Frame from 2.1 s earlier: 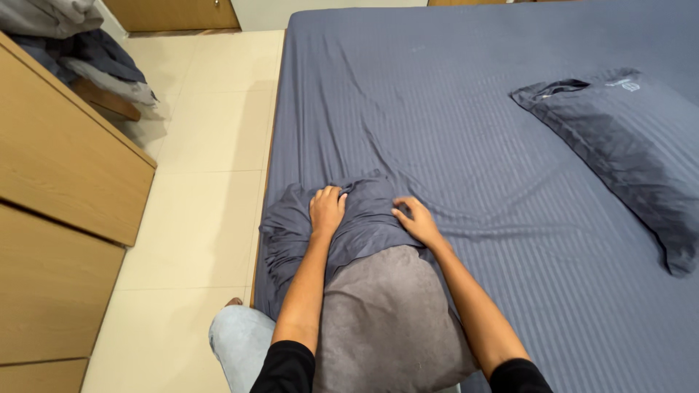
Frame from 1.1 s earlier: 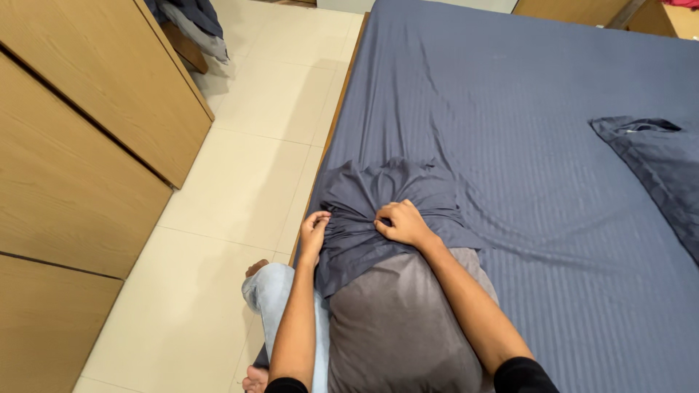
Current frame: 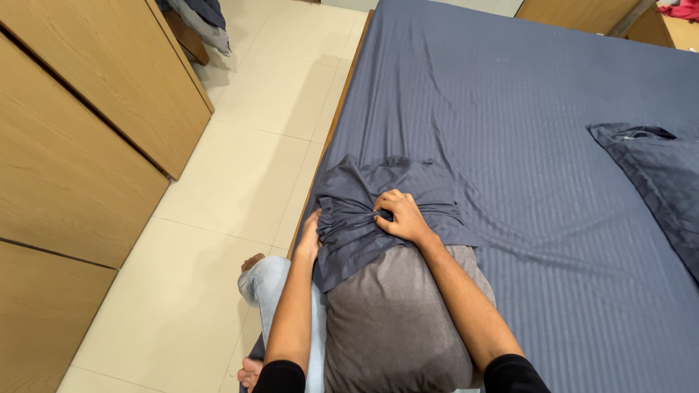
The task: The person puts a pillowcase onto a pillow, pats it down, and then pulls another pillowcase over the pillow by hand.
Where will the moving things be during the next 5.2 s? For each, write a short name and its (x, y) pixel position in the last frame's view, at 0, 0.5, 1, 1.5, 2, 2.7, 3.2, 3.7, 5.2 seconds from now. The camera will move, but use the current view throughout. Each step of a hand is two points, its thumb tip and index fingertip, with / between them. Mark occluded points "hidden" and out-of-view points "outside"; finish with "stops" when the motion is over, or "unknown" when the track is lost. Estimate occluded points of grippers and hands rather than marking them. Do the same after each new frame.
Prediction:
grey pillow: (395, 308) (394, 310) (397, 317) (395, 314) (398, 315) (415, 308) (416, 236) (397, 271) (399, 284)
dark blue pillowcase: (377, 213) (378, 217) (379, 216) (381, 215) (387, 218) (394, 206) (377, 102) (384, 173) (386, 191)
left hand: (323, 211)/(330, 211) (335, 241)/(341, 241) (325, 228)/(318, 216) (329, 239)/(328, 240) (336, 235)/(331, 234) (406, 266)/(381, 212) (417, 214)/(401, 186) (314, 234)/(314, 225) (354, 227)/(351, 218)
right hand: (377, 220)/(377, 212) (376, 219)/(379, 208) (370, 230)/(376, 224) (433, 209)/(432, 203) (447, 217)/(448, 218) (451, 228)/(453, 207) (370, 157)/(367, 111) (368, 208)/(370, 185) (419, 215)/(424, 199)

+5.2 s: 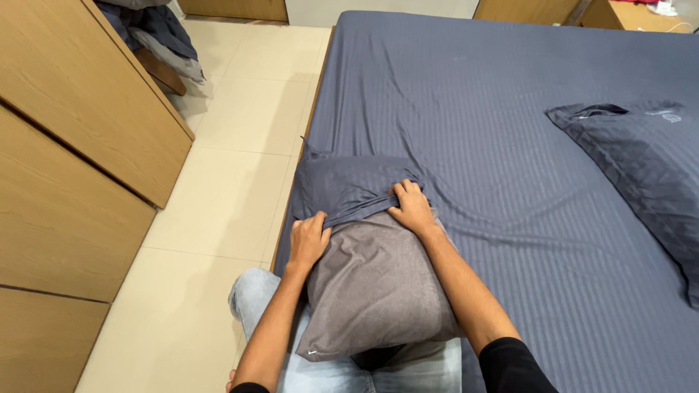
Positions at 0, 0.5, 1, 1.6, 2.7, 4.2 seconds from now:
grey pillow: (377, 275) (380, 278) (379, 287) (379, 285) (371, 291) (371, 294)
left hand: (329, 226)/(324, 217) (311, 224)/(315, 212) (315, 235)/(312, 209) (321, 233)/(320, 221) (329, 245)/(323, 232) (298, 216)/(294, 222)
right hand: (390, 207)/(392, 191) (407, 217)/(406, 204) (421, 220)/(423, 212) (358, 224)/(349, 201) (343, 218)/(343, 196) (341, 223)/(343, 222)

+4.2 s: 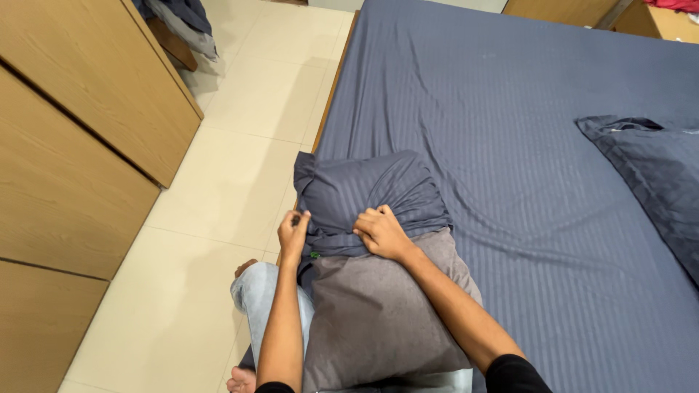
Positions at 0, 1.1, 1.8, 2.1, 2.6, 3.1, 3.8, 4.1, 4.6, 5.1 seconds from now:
grey pillow: (380, 303) (379, 298) (379, 297) (381, 296) (383, 295) (383, 297) (388, 295) (392, 297) (388, 295) (391, 256)
dark blue pillowcase: (369, 199) (367, 194) (377, 194) (372, 197) (370, 198) (372, 200) (370, 197) (373, 199) (369, 196) (386, 171)
left hand: (309, 215)/(304, 220) (352, 211)/(341, 192) (362, 202)/(349, 195) (362, 205)/(356, 202) (354, 206)/(353, 203) (346, 215)/(342, 203) (345, 239)/(338, 216) (336, 245)/(333, 230) (329, 242)/(320, 224) (330, 203)/(332, 186)
right hand: (356, 230)/(358, 229) (388, 219)/(385, 206) (413, 211)/(416, 219) (418, 212)/(420, 211) (426, 214)/(425, 214) (419, 219)/(420, 213) (432, 220)/(433, 217) (440, 242)/(441, 218) (434, 234)/(438, 226) (451, 212)/(453, 202)

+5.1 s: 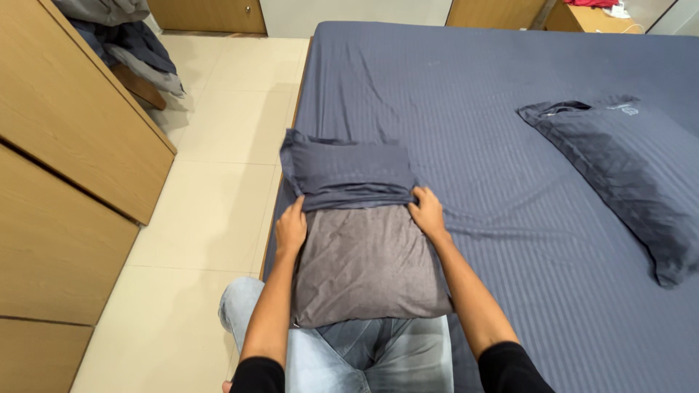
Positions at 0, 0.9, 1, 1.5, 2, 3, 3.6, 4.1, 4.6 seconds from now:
grey pillow: (366, 251) (380, 234) (358, 221) (355, 269) (357, 275) (364, 287) (366, 290) (357, 289) (358, 296)
dark blue pillowcase: (349, 172) (348, 114) (335, 96) (344, 181) (343, 185) (347, 200) (350, 204) stops
left hand: (301, 210)/(301, 194) (359, 222)/(337, 193) (362, 219)/(345, 195) (300, 257)/(306, 255) (322, 228)/(322, 208) (302, 262)/(298, 248) (304, 262)/(305, 245) (307, 216)/(300, 215) (303, 241)/(303, 241)
right hand: (414, 201)/(415, 192) (363, 157)/(367, 153) (330, 149)/(331, 135) (346, 207)/(342, 189) (366, 217)/(369, 201) (407, 227)/(402, 210) (399, 232)/(398, 215) (345, 200)/(347, 194) (337, 208)/(342, 202)

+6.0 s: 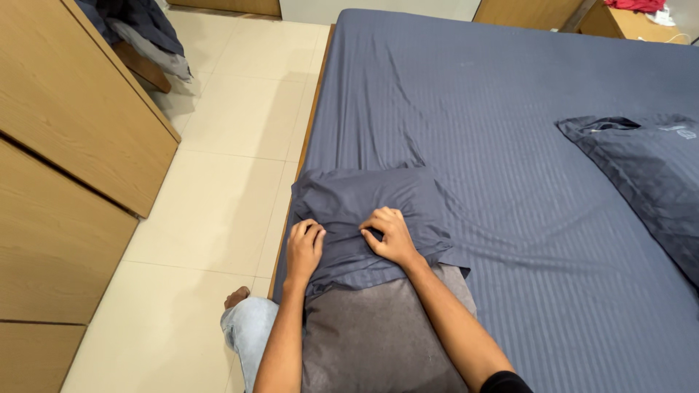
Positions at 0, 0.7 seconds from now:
left hand: (324, 230)/(321, 225) (316, 234)/(307, 227)
right hand: (362, 234)/(364, 231) (383, 234)/(380, 231)

